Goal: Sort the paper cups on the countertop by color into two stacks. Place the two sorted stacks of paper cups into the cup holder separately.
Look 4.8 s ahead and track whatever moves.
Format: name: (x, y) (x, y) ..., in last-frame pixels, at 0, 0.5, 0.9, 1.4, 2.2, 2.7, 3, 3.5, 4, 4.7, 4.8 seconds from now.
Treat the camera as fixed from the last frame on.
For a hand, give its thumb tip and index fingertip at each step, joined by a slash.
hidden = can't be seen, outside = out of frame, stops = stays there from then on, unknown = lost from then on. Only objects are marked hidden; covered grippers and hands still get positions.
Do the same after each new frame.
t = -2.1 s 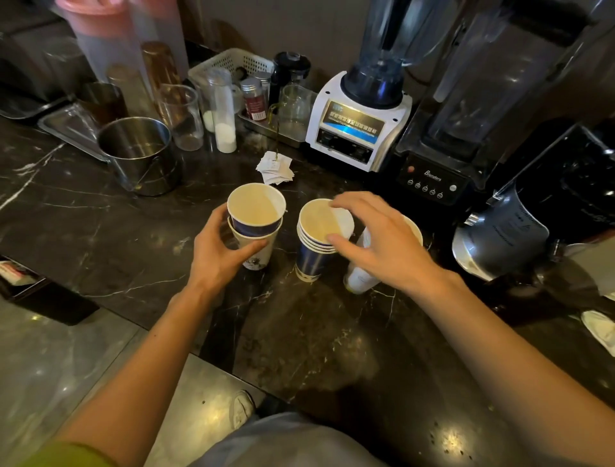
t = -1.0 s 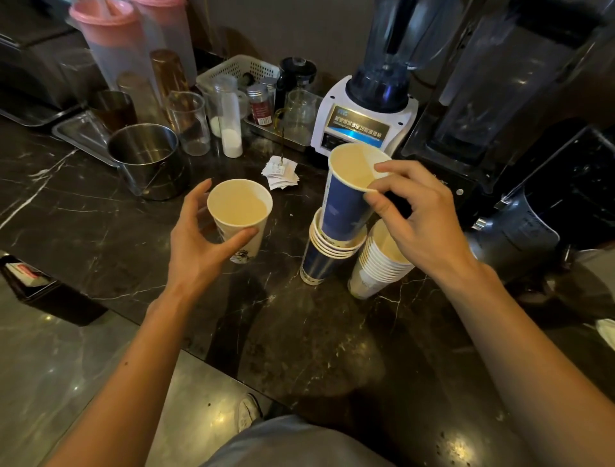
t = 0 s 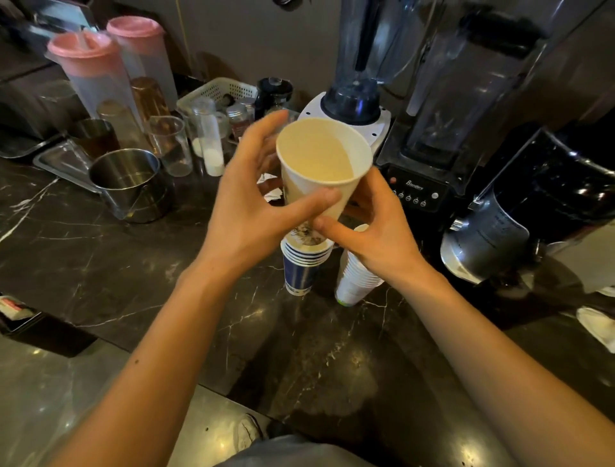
white printed paper cup: (319, 175) (406, 209) (378, 245) hidden hidden hidden hidden hidden hidden hidden hidden
stack of blue paper cups: (304, 262) (304, 262) (308, 250) (307, 250) (496, 331) outside outside hidden hidden hidden hidden
stack of white paper cups: (357, 272) (357, 272) (370, 263) (368, 262) outside outside hidden hidden hidden hidden hidden
left hand: (333, 194)/(284, 117) (317, 265)/(275, 199) (318, 273)/(283, 217) (315, 277)/(293, 234) (495, 377)/(488, 307) outside outside unknown
right hand: (312, 224)/(338, 161) (393, 240)/(424, 192) (367, 277)/(390, 231) (349, 289)/(378, 251) (564, 444)/outside outside unknown

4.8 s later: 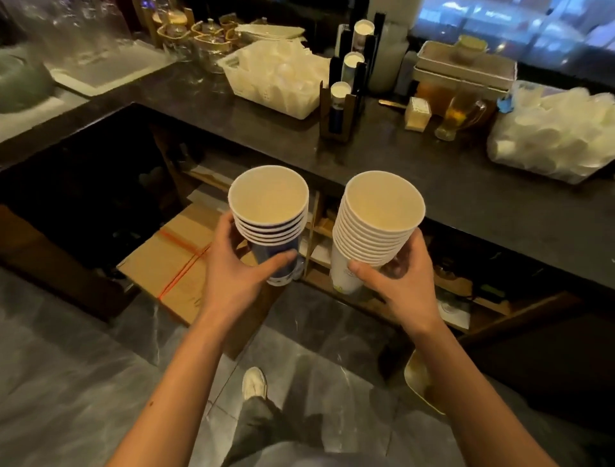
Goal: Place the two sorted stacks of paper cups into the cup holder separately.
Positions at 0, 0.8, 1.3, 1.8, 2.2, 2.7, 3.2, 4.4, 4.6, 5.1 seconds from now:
stack of blue paper cups: (272, 224) (324, 124) (341, 109) (334, 104) (333, 94) (335, 97) (348, 71) (338, 97) stops
stack of white paper cups: (374, 231) (382, 122) (391, 115) (392, 113) (390, 96) stops
left hand: (296, 252)/(250, 196) (333, 133)/(316, 101) (350, 121)/(335, 86) (341, 108)/(329, 83) (338, 84)/(325, 58) (325, 50)/(329, 38) (336, 16)/(345, 37) (334, 91)/(337, 74) (338, 85)/(340, 68) (387, 101)/(386, 70)
right hand: (351, 263)/(392, 210) (362, 134)/(393, 113) (375, 124)/(401, 108) (378, 120)/(412, 107) (348, 87)/(363, 58) (353, 51)/(357, 48) (357, 61)/(352, 70) (340, 89)/(346, 72) (343, 83)/(352, 62) (408, 96)/(426, 84)

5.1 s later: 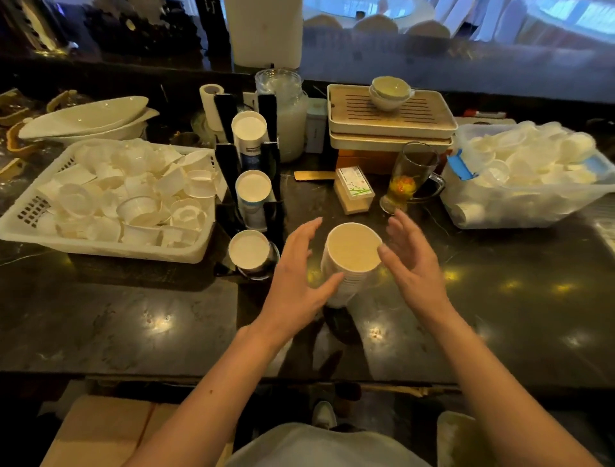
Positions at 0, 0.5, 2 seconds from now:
stack of white paper cups: (348, 262) (356, 257) (247, 171)
left hand: (346, 278)/(324, 220) (362, 286)/(338, 211) (227, 164)/(238, 172)
right hand: (374, 252)/(389, 215) (366, 272)/(372, 232) (260, 140)/(270, 189)

